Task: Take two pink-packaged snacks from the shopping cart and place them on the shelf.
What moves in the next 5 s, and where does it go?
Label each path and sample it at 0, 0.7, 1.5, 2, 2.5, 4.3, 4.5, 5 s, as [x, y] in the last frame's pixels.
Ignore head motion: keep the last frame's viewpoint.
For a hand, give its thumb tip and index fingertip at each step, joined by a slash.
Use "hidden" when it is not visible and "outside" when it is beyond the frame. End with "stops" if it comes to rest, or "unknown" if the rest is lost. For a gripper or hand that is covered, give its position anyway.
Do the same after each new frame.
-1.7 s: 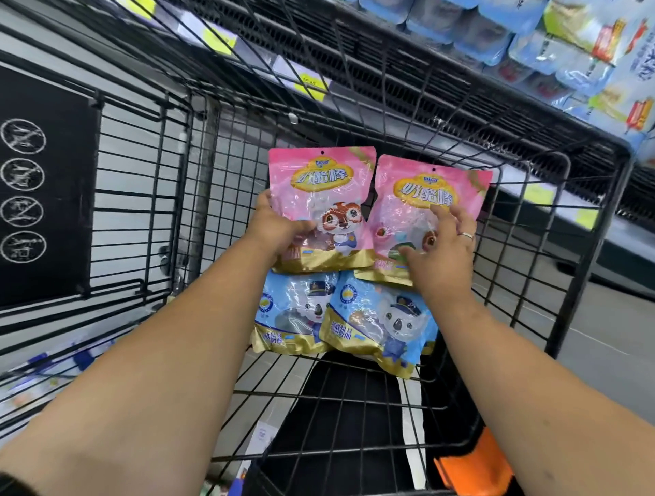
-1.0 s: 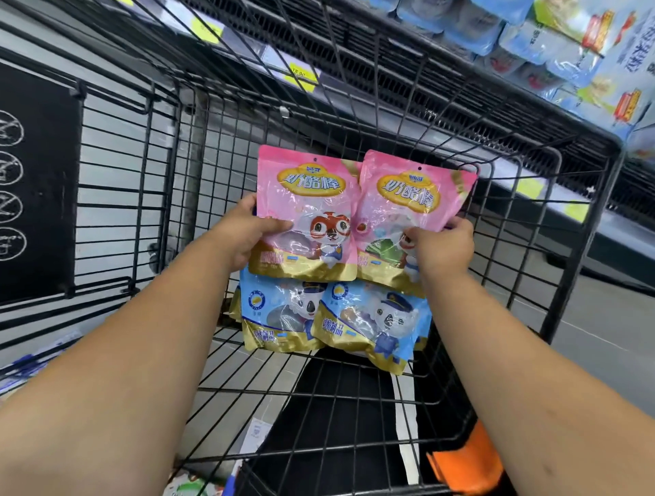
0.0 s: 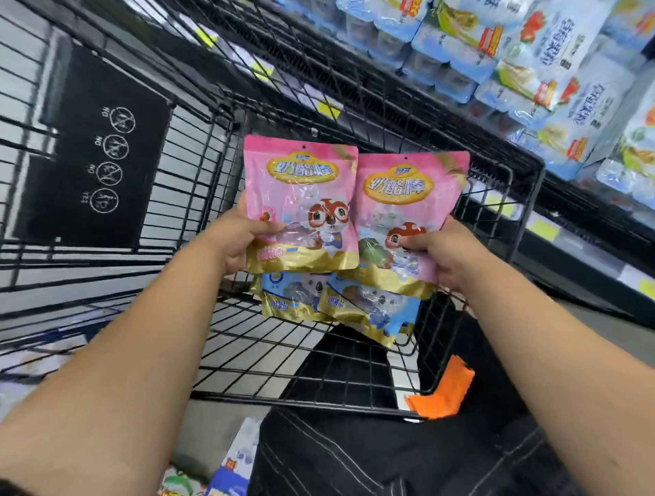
pink cheese snack pouch: [302, 205] [394, 211] outside outside outside outside outside outside
pink cheese snack pouch: [404, 222] outside outside outside outside outside outside outside
left hand: [285, 234]/[277, 205] [348, 293]/[342, 179] outside outside outside outside outside outside
right hand: [398, 248]/[402, 222] outside/[646, 187] outside outside outside outside outside outside

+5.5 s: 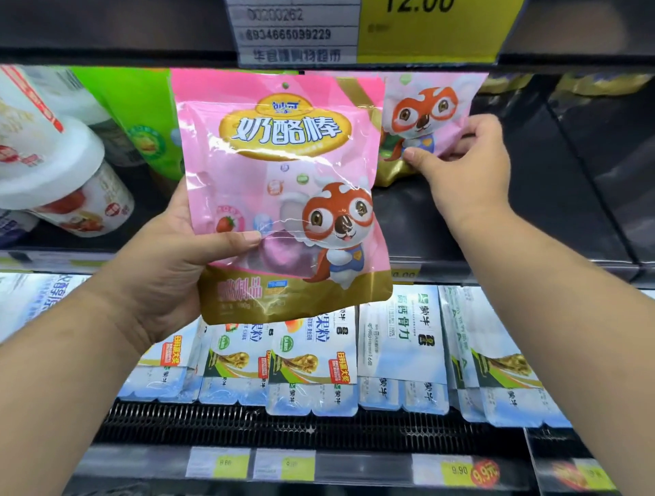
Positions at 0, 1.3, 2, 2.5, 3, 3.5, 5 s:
pink cheese snack pouch: [285, 194] [396, 149] [391, 149] [390, 144] [388, 142] [396, 138] [404, 139]
left hand: [257, 249]/[252, 168] [355, 182]/[336, 134] [367, 223]/[299, 132] [362, 214]/[295, 132] [356, 206]/[293, 130] [380, 204]/[295, 128] [378, 232]/[308, 162]
right hand: [406, 150]/[452, 132] [425, 157]/[444, 118] [477, 171]/[449, 168] [471, 170]/[451, 178] [477, 164]/[462, 165] [414, 180]/[461, 165] [442, 211]/[501, 164]

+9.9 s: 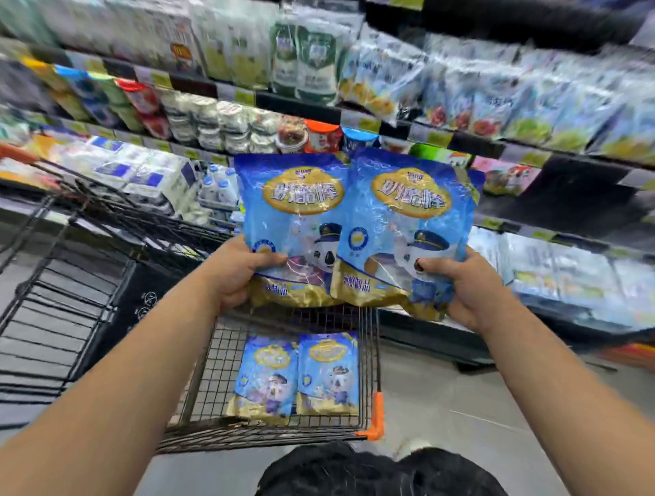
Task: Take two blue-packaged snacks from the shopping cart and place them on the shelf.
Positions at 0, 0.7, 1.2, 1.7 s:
blue cheese snack pouch: [294, 229] [492, 222] [488, 231] [455, 222]
blue cheese snack pouch: [405, 231] [634, 240] [598, 249] [544, 238]
left hand: [290, 262]/[296, 242] [482, 256]/[485, 236] [481, 255]/[481, 242] [452, 239]/[451, 231]
right hand: [421, 263]/[416, 245] [651, 266]/[639, 254] [609, 266]/[606, 261] [554, 252]/[554, 249]

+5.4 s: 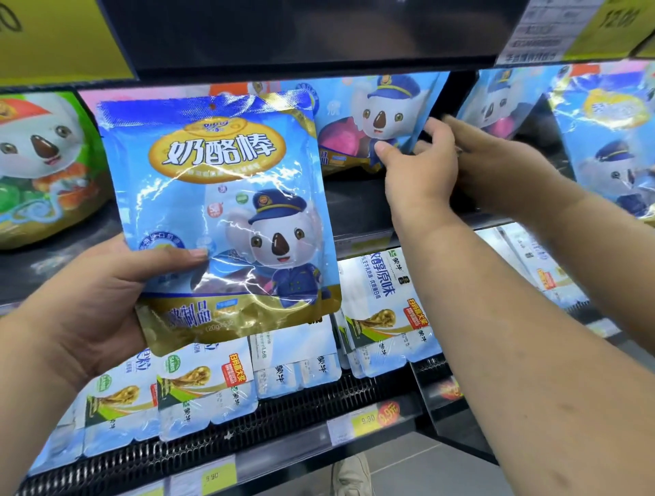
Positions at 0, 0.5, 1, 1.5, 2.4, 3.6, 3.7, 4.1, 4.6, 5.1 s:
blue cheese snack pouch: [225, 217] [218, 225] [226, 209] [298, 193] [378, 144] [371, 123] [365, 120] [357, 113] [347, 109] [360, 117]
blue cheese snack pouch: [366, 118] [356, 113] [344, 105] [386, 93] hidden hidden hidden hidden hidden hidden
left hand: [205, 260]/[223, 231] [205, 279]/[223, 232] [212, 265]/[226, 225] [280, 247]/[286, 201] [343, 197]/[320, 161] [341, 176]/[329, 168] [340, 169]/[326, 157] [339, 158]/[312, 131] [336, 154]/[303, 103] [325, 184]/[294, 126]
right hand: [379, 145]/[412, 125] [327, 150]/[363, 142] [332, 127]/[356, 128] [365, 157]/[364, 154] [395, 152]/[428, 113] [362, 172]/[386, 158] [360, 168]/[381, 158] [353, 156]/[368, 147] [349, 142]/[363, 131] [357, 163]/[374, 146]

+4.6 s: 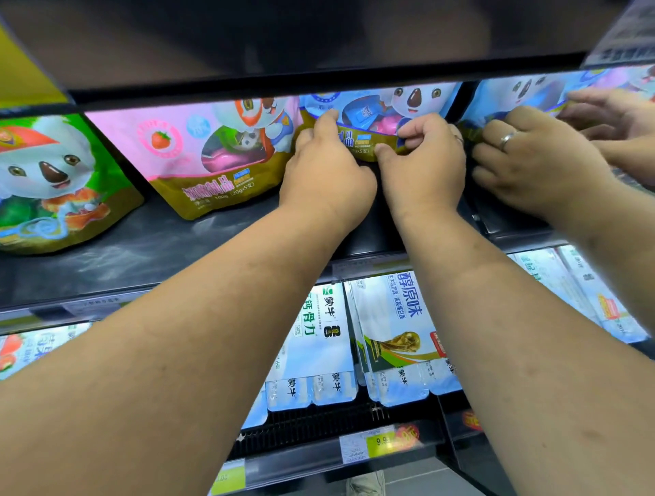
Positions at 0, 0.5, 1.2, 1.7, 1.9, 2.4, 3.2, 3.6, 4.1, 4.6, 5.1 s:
blue cheese snack pouch: [377, 112] [388, 128] [388, 128] [388, 128] hidden hidden hidden hidden hidden hidden hidden
left hand: [363, 160]/[330, 101] [346, 197]/[316, 130] unknown
right hand: [380, 146]/[397, 133] [385, 173]/[406, 155] unknown

